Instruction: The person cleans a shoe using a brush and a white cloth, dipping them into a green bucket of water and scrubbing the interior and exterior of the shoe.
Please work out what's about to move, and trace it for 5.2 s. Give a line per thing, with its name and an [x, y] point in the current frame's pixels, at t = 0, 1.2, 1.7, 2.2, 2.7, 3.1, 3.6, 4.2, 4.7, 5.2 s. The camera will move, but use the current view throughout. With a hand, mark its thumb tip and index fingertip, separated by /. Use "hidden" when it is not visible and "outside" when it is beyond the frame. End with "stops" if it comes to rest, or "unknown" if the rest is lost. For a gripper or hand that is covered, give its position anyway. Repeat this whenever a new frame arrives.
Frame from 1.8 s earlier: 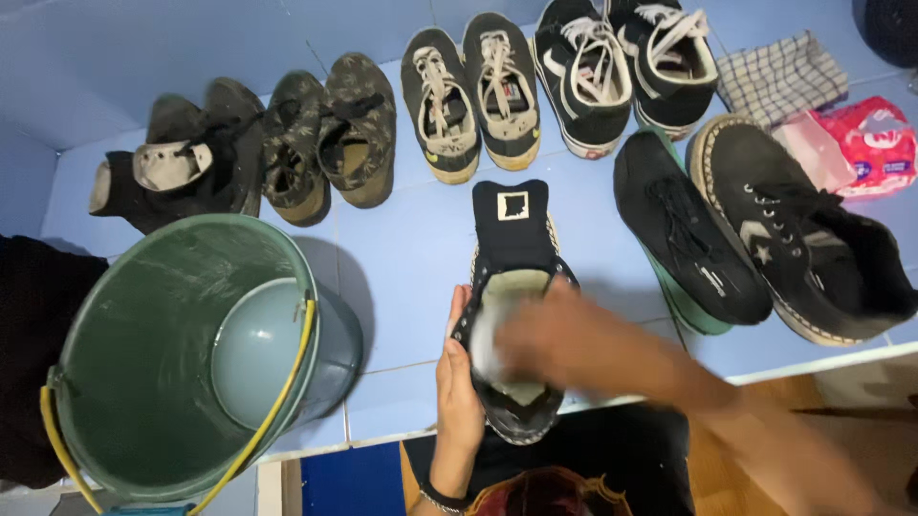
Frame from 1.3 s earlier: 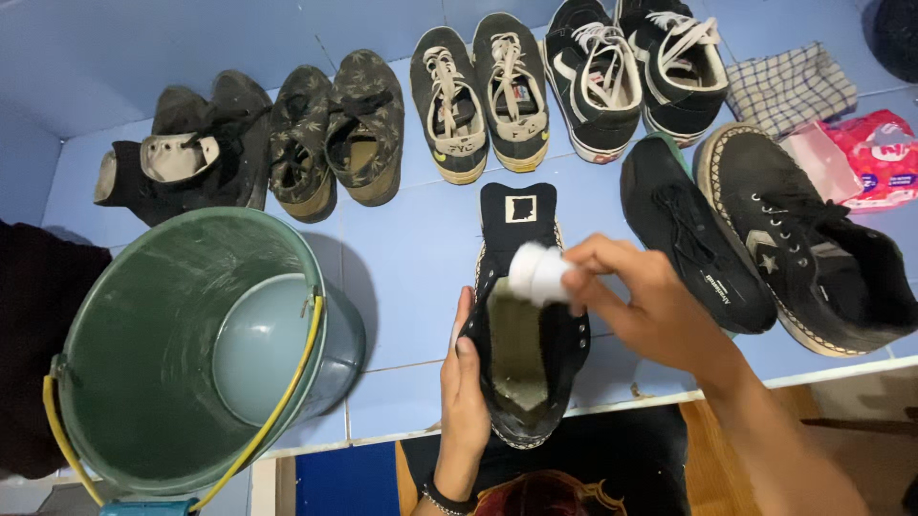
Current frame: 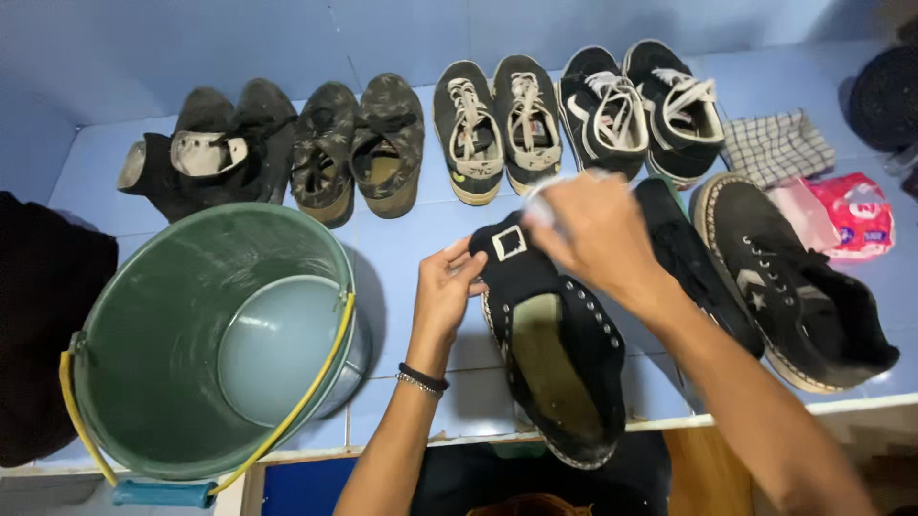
black laceless canvas sneaker: [552, 344] [561, 343] [557, 333] [561, 328] [570, 319] [554, 310] [545, 307] [495, 285] [487, 294] [478, 291]
white scrub brush: [548, 201] [536, 237] [571, 206] [723, 328] [647, 421] [595, 422] [600, 417] [592, 347] [594, 351] [585, 361]
left hand: [483, 262]/[478, 244] [489, 262]/[485, 246] [485, 256]/[479, 238] [570, 440]/[551, 393] [599, 398]/[555, 402] [585, 357]/[546, 386] [550, 322]/[514, 364] [533, 311]/[493, 356] [553, 333]/[516, 354] [557, 323]/[556, 295]
right hand: [528, 230]/[539, 209] [515, 266]/[527, 251] [550, 234]/[565, 214] [753, 347]/[761, 329] [626, 471]/[641, 472] [606, 426]/[636, 419] [611, 430]/[618, 443] [559, 443]/[560, 462] [631, 341]/[632, 381] [567, 386]/[607, 399]

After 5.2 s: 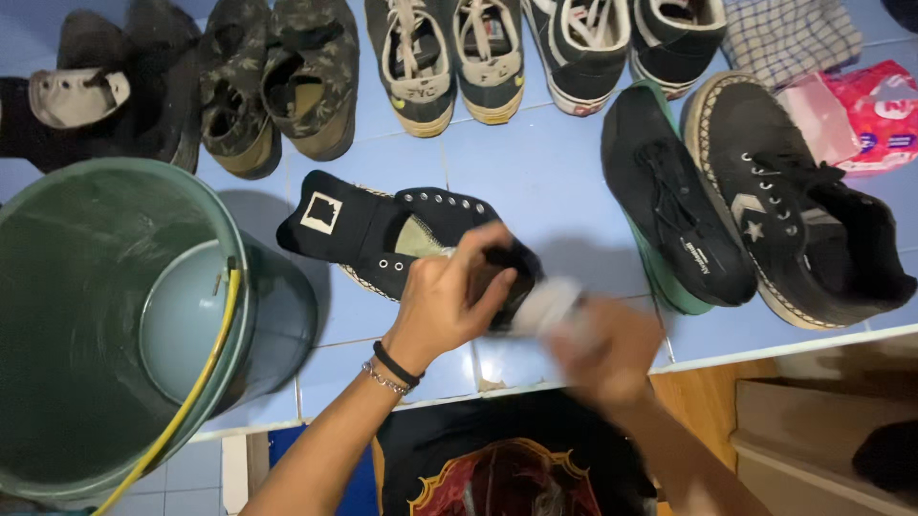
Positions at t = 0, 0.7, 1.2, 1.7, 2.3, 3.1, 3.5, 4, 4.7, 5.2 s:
white scrub brush: [552, 311] [553, 336] [581, 303] [569, 288] [570, 296] [565, 292] [570, 310] [548, 344] [559, 326] [549, 349]
left hand: [508, 279]/[505, 246] [515, 268]/[519, 269] [521, 267]/[514, 273] [522, 261]/[514, 270] [518, 261]/[515, 265] [514, 252]/[507, 261] [515, 263]/[505, 270] [515, 260]/[507, 270] [520, 266]/[509, 277] [528, 274]/[514, 285]
right hand: [533, 339]/[576, 349] [556, 385]/[592, 375] [550, 396]/[566, 365] [593, 291]/[616, 319] [596, 301]/[614, 338] [612, 283]/[604, 324] [590, 296]/[602, 312] [551, 364]/[572, 359] [534, 408]/[541, 394] [534, 415]/[549, 401]

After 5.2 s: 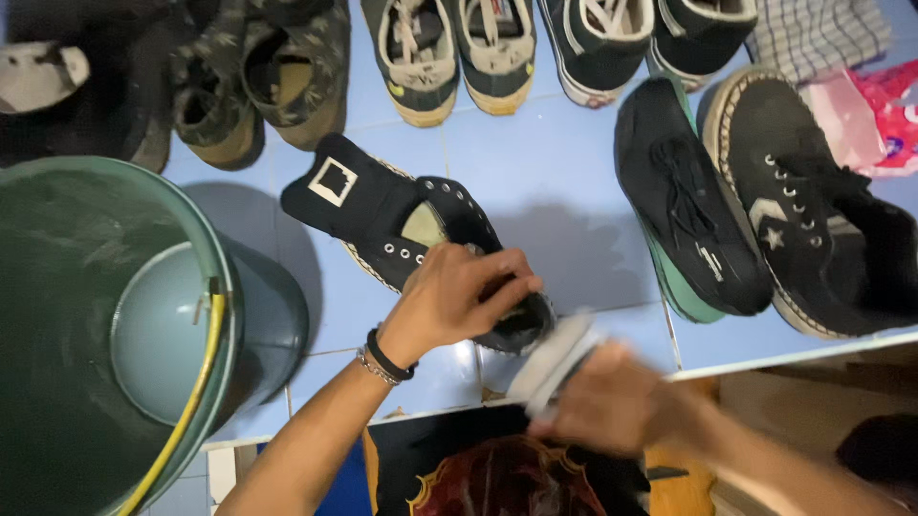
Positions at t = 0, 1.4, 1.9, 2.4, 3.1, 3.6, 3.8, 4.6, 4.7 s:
black laceless canvas sneaker: [419, 241] [435, 242] [437, 245] [436, 244] [440, 250] [428, 240] [423, 245] [413, 241] [403, 256]
white scrub brush: [555, 364] [537, 395] [544, 374] [538, 380] [538, 376] [540, 380] [565, 343] [554, 341] [556, 334]
left hand: [539, 290]/[522, 299] [533, 324]/[498, 334] [530, 319]/[505, 328] [525, 312]/[491, 328] [525, 301]/[489, 316] [520, 276]/[485, 298] [518, 274]/[485, 296] [516, 240]/[489, 265] [512, 239]/[487, 263]
right hand: [538, 434]/[554, 420] [564, 431]/[578, 426] [544, 442]/[566, 410] [544, 450]/[569, 412] [535, 446]/[562, 416] [526, 443]/[565, 401] [538, 408]/[590, 406] [513, 377]/[557, 392] [506, 381]/[558, 397]

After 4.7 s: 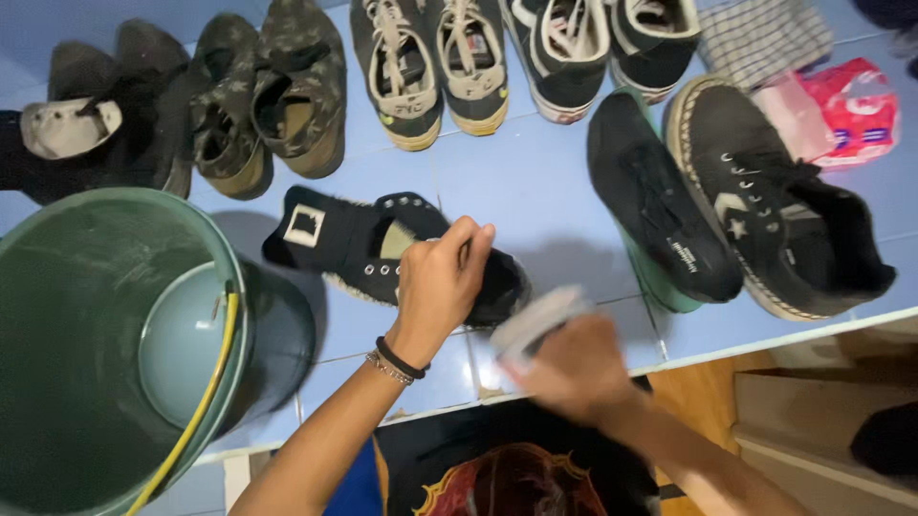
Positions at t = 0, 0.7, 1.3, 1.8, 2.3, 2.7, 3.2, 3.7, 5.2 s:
white scrub brush: [541, 322] [540, 309] [581, 277] [529, 287] [550, 267] [528, 276] [540, 266] [504, 291] [557, 319]
left hand: [493, 236]/[473, 261] [529, 258]/[507, 233] [525, 244]/[499, 230] [511, 237]/[500, 230] [501, 242]/[510, 239] [498, 237]/[510, 235] [502, 246]/[508, 246] [511, 262]/[509, 261] [514, 248]/[510, 255]
right hand: [498, 369]/[546, 381] [497, 344]/[530, 363] [522, 301]/[552, 325] [484, 323]/[521, 337] [511, 314]/[552, 322] [493, 299]/[528, 303] [513, 280]/[565, 278] [471, 339]/[520, 323] [508, 355]/[540, 368]

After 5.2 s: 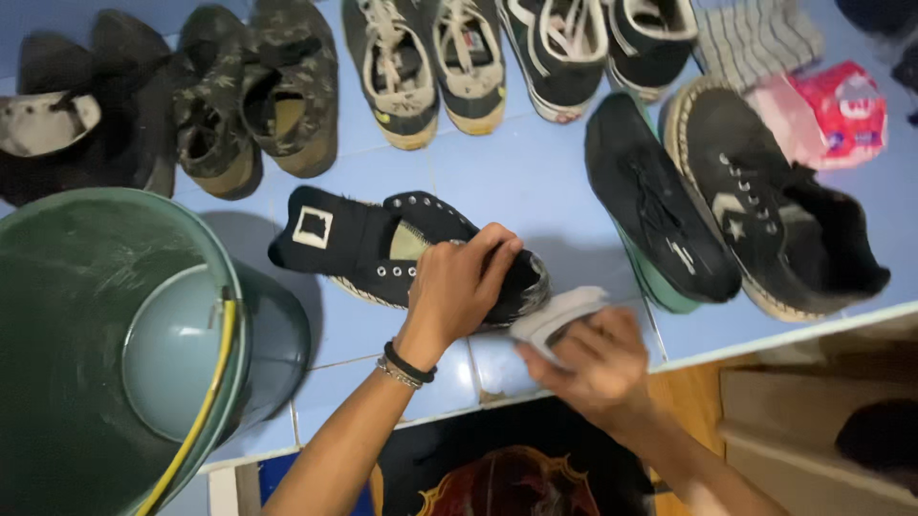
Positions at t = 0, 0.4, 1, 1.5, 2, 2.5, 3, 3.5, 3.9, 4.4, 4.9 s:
black laceless canvas sneaker: [409, 255] [406, 252] [419, 248] [439, 268] [439, 315] [438, 322] [426, 312] [428, 314] [441, 284] [451, 282] [458, 282]
white scrub brush: [558, 320] [557, 316] [574, 285] [600, 297] [625, 276] [534, 302] [441, 384] [443, 267] [463, 351] [463, 274] [460, 373]
left hand: [514, 248]/[509, 255] [515, 246]/[512, 252] [528, 288]/[525, 287] [555, 427]/[491, 334] [445, 437]/[437, 436] [353, 441]/[371, 462] [364, 435]/[379, 453] [375, 419]/[369, 454] [397, 395]/[384, 419] [405, 395]/[392, 420] [409, 403]/[390, 422]
right hand: [509, 357]/[543, 369] [519, 355]/[562, 371] [564, 315]/[601, 323] [607, 297]/[639, 326] [660, 319]/[652, 317] [538, 342]/[563, 342] [421, 409]/[452, 418] [434, 337]/[466, 340] [453, 417]/[480, 384] [452, 357]/[476, 338] [421, 375]/[428, 375]

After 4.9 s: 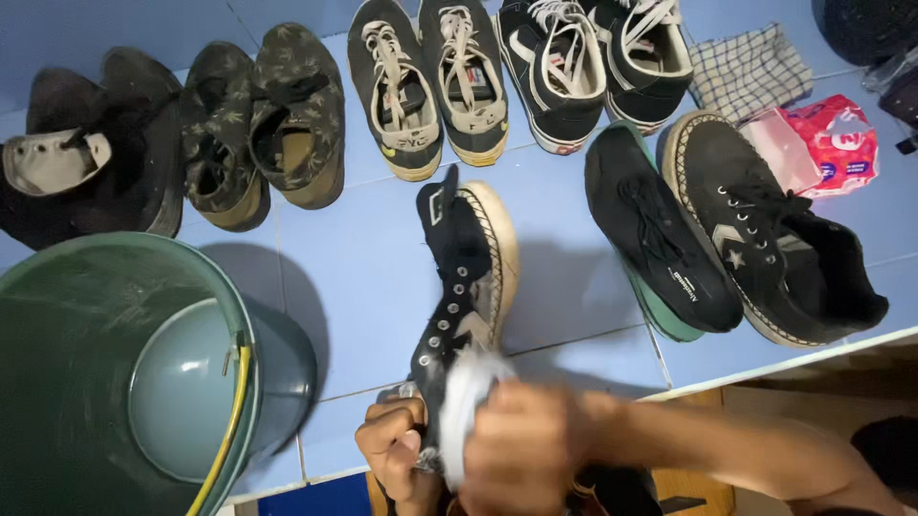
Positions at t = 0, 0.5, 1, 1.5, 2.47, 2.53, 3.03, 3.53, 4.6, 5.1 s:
black laceless canvas sneaker: [466, 315] [455, 324] [457, 314] [466, 315] [450, 324] stops
white scrub brush: [469, 409] [476, 269] [453, 384] [464, 305] [480, 284] [466, 317] [468, 428] [458, 397] [467, 417] [469, 250]
left hand: [418, 440]/[398, 458] [411, 429]/[400, 456] [412, 440]/[397, 460] [412, 432]/[405, 462] [407, 424]/[393, 450] stops
right hand: [430, 410]/[437, 411] [464, 358]/[490, 345] [446, 437]/[469, 429] [441, 339]/[463, 336] [468, 317]/[509, 323] [466, 380]/[500, 385] [433, 453]/[468, 467] [423, 420]/[430, 440] [489, 421]/[484, 417] [463, 312]/[487, 310]

